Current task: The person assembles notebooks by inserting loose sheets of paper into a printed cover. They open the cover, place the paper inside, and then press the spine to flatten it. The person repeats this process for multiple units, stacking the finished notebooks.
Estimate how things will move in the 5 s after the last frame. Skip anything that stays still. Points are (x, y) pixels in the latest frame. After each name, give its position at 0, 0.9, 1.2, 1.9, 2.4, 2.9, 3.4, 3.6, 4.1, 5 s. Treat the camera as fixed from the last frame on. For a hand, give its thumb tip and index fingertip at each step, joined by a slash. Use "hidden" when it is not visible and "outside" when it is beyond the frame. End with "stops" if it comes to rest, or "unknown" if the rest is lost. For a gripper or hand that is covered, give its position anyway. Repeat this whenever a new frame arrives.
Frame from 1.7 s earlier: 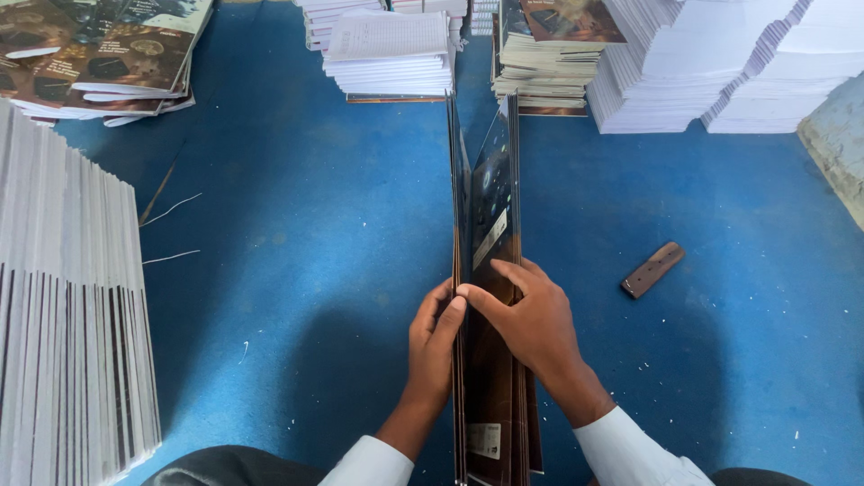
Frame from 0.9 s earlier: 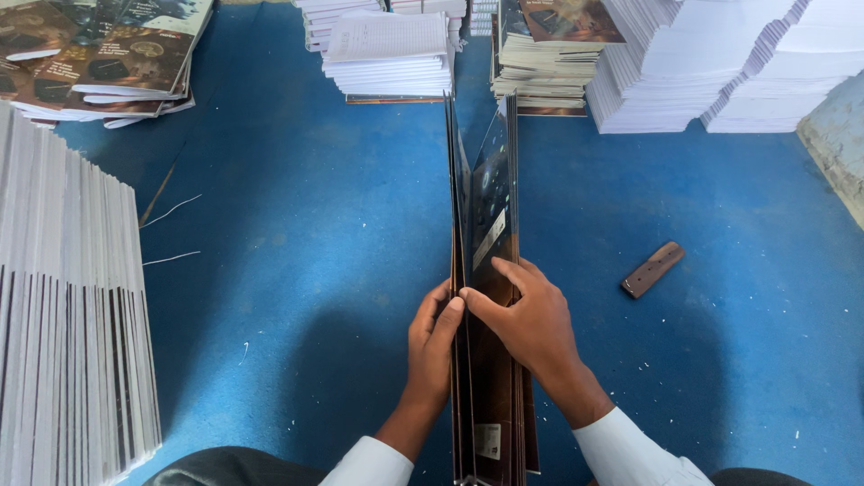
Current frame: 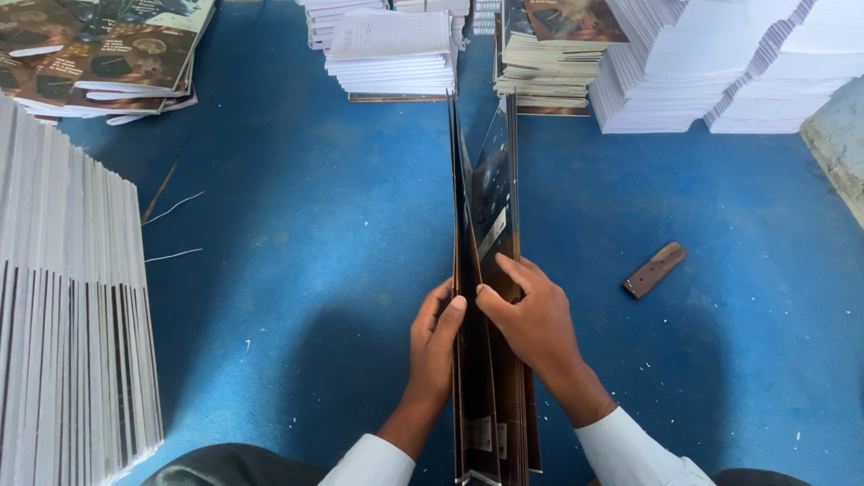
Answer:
stack of printed notebook covers: (489, 275) (489, 276) (488, 276) (488, 276) (490, 276) (489, 276) (489, 276) (488, 276) (483, 275) (460, 270)
left hand: (457, 299)/(469, 280) (458, 298)/(467, 279) (458, 299)/(468, 278) (458, 299)/(468, 280) (456, 298)/(467, 281) (455, 300)/(467, 280) (454, 302)/(462, 279) (453, 300)/(453, 274) (473, 298)/(469, 270) (462, 230)/(436, 206)
right hand: (484, 287)/(501, 255) (500, 279)/(494, 249) (506, 280)/(512, 239) (495, 276)/(503, 254) (465, 291)/(505, 257) (472, 291)/(504, 256) (503, 286)/(516, 235) (510, 289)/(532, 237) (499, 266)/(481, 255) (481, 272)/(454, 275)

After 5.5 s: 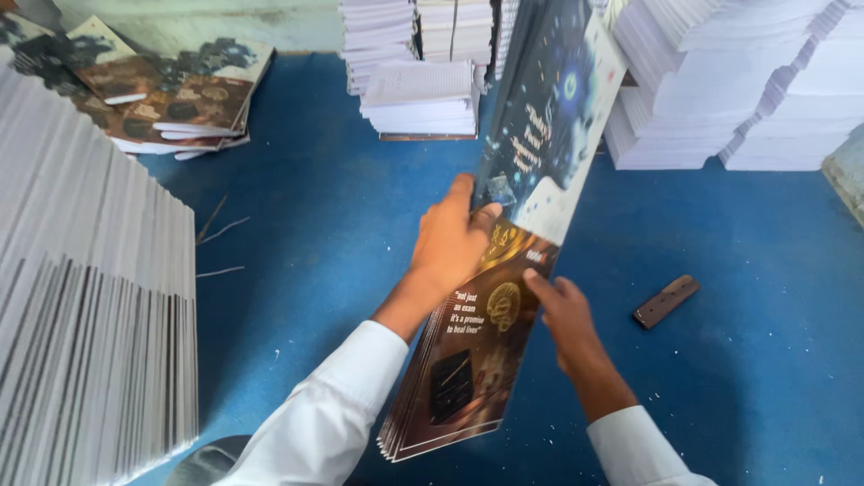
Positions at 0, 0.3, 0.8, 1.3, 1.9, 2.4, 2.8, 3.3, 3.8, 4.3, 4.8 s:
stack of printed notebook covers: (509, 236) (522, 208) (529, 205) (530, 215) (517, 240) (513, 244) (512, 247) (515, 247) (512, 250) (468, 220) (435, 264)
left hand: (491, 209)/(477, 194) (465, 191)/(467, 174) (458, 210)/(461, 193) (462, 223)/(462, 200) (452, 235)/(448, 225) (457, 277)/(448, 251) (459, 278)/(443, 246) (464, 280)/(454, 256) (468, 285)/(467, 266) (438, 266)/(424, 242) (417, 293)/(403, 282)
right hand: (530, 273)/(532, 274) (560, 265)/(551, 254) (573, 266)/(571, 255) (575, 268)/(577, 255) (578, 259)/(563, 263) (559, 275)/(554, 261) (557, 279)/(560, 252) (557, 282)/(562, 252) (558, 279)/(561, 250) (575, 288)/(578, 266) (556, 309)/(565, 282)

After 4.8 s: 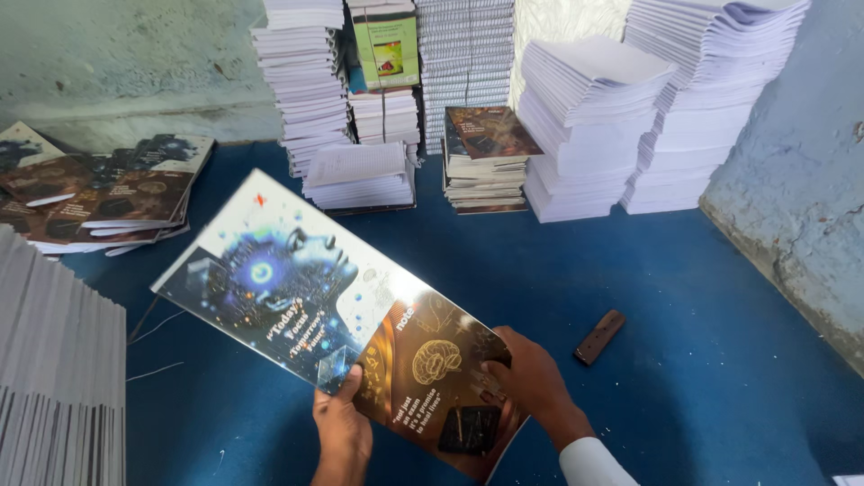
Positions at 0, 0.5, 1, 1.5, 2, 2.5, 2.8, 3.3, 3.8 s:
stack of printed notebook covers: (371, 337) (389, 390) (387, 395) (385, 399) (399, 390) (422, 385) (425, 385) (431, 386) (464, 350)
left hand: (357, 368)/(343, 359) (372, 413)/(369, 412) (375, 412)/(372, 416) (383, 411)/(379, 419) (387, 415)/(394, 415) (366, 422)/(366, 421) (370, 422)/(365, 425) (373, 425)/(370, 426) (355, 406)/(387, 405)
right hand: (486, 365)/(492, 337) (482, 379)/(478, 342) (420, 432)/(428, 457) (427, 433)/(408, 483) (447, 417)/(440, 421) (472, 400)/(469, 408) (460, 399)/(456, 405) (455, 409)/(450, 408) (486, 379)/(477, 371)

